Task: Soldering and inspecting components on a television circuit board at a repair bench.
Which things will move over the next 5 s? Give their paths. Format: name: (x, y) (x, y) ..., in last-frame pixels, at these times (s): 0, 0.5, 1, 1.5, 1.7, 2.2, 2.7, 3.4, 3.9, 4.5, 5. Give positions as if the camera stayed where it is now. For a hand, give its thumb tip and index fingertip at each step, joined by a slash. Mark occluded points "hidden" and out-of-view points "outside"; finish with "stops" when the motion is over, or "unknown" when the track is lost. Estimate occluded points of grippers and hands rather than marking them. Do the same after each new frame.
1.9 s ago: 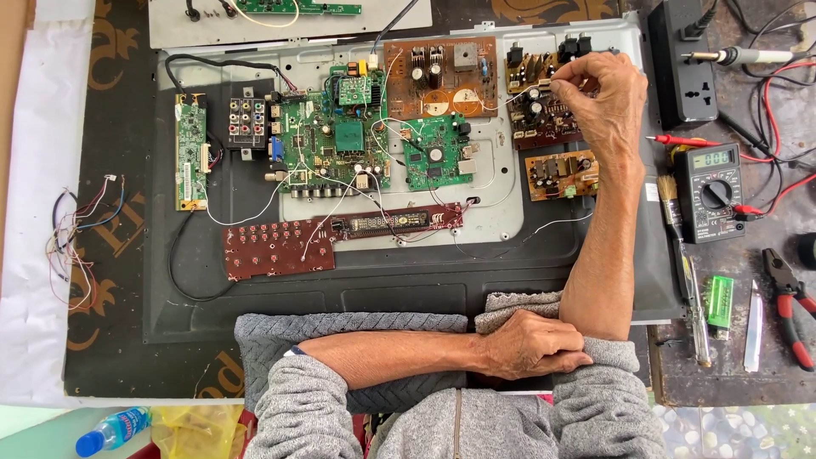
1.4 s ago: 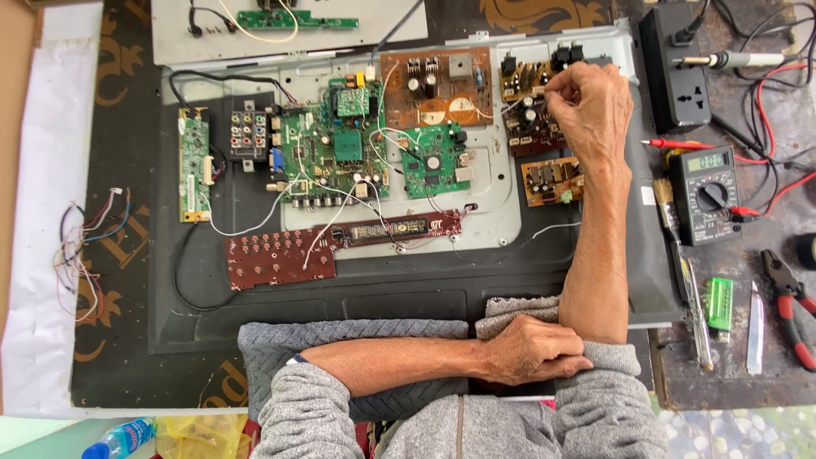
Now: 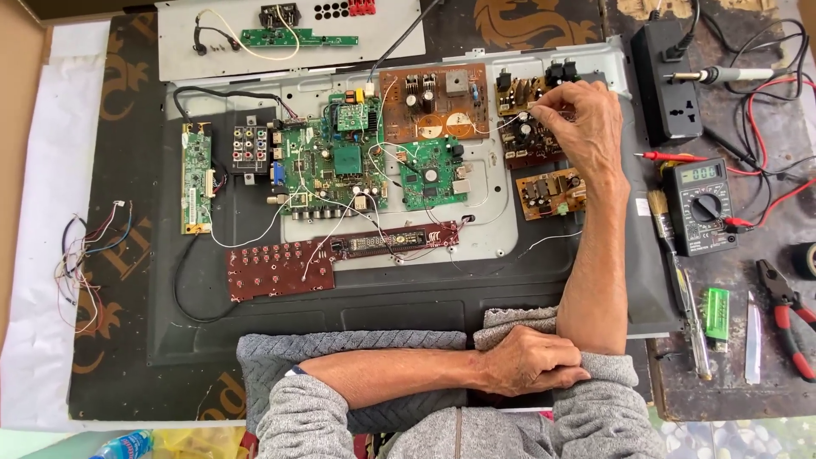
short white wire: (506, 124) (508, 127) (506, 133) (506, 141) (506, 146) (507, 143) (507, 143) (508, 138) (508, 144) stops
right hand: (532, 109)/(542, 113) (536, 114)/(542, 119) (527, 115)/(540, 124) (527, 118)/(532, 131) (525, 119)/(534, 136) (527, 114)/(539, 127) (532, 106)/(542, 122) (537, 106)/(543, 113) (541, 99)/(545, 104) (553, 88)/(609, 13) (555, 85)/(563, 71)

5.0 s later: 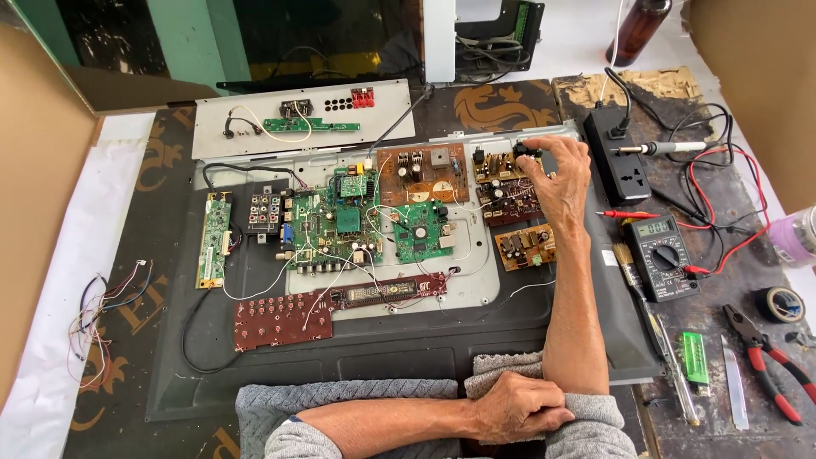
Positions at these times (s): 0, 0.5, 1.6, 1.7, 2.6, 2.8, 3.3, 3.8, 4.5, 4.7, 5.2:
right hand: (518, 156)/(524, 146) (524, 160)/(525, 158) (546, 162)/(544, 152) (543, 164)/(541, 154) (553, 165)/(531, 154) (551, 167)/(527, 159) (556, 175)/(523, 159) (546, 170)/(522, 156) (541, 168)/(532, 161) (544, 180)/(544, 177) (537, 198)/(546, 175)

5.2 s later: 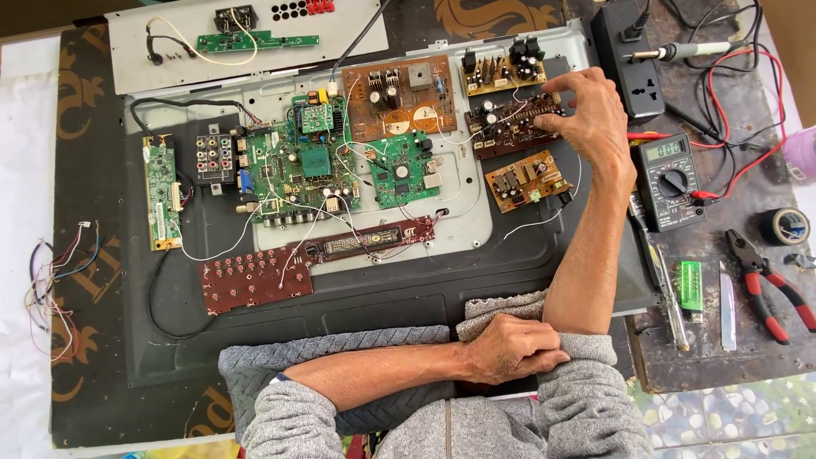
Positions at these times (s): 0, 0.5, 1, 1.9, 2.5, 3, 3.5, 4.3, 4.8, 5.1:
orange circuit board with green jack: (527, 180) (527, 180) (527, 180) (527, 180) (527, 182) (522, 172) (519, 173) (509, 173) stops
right hand: (535, 122)/(546, 93) (531, 123)/(545, 92) (537, 119)/(550, 95) (538, 118)/(558, 81) (532, 190)/(521, 169) (516, 177)/(516, 158) (512, 176)/(512, 156) (598, 27)/(616, 31) (579, 32)/(581, 41) (607, 27)/(599, 35)

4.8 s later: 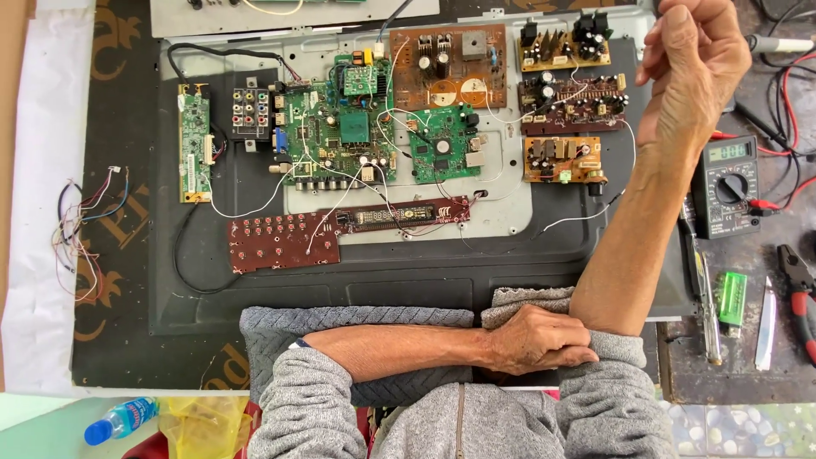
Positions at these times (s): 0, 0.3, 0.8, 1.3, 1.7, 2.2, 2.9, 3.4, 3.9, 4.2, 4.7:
right hand: (677, 7)/(673, 19) (707, 5)/(693, 14) (685, 7)/(673, 17) (676, 9)/(668, 16) (673, 11)/(664, 17) (670, 12)/(660, 17) (671, 13)/(660, 18) (669, 15)/(659, 21) (645, 25)/(646, 27) (624, 21)/(627, 29) (608, 42)/(610, 40)

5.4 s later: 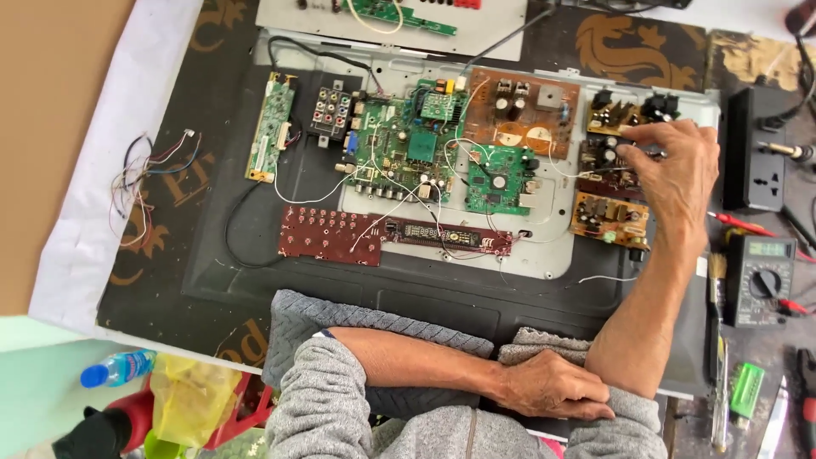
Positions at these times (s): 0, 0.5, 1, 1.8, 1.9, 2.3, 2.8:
right hand: (620, 147)/(629, 133) (620, 138)/(623, 135) (625, 135)/(629, 133) (621, 137)/(628, 134) (616, 144)/(621, 134) (602, 150)/(619, 129) (609, 149)/(621, 132)

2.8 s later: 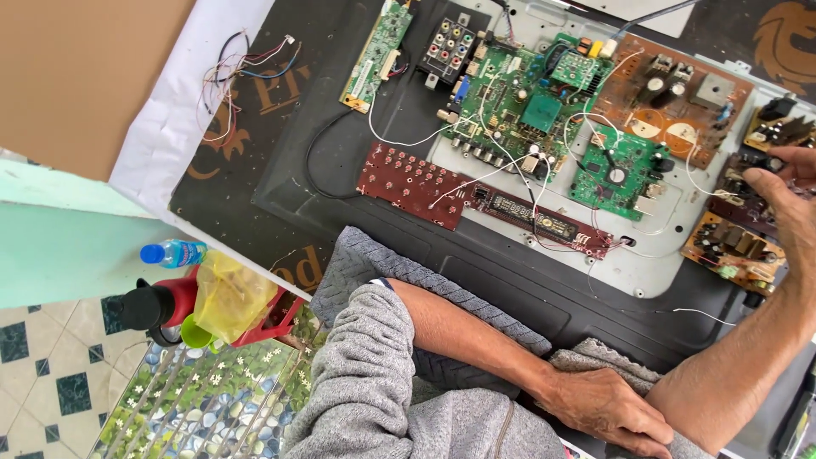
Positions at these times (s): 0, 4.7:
left hand: (661, 454)/(645, 439) (649, 436)/(681, 437)

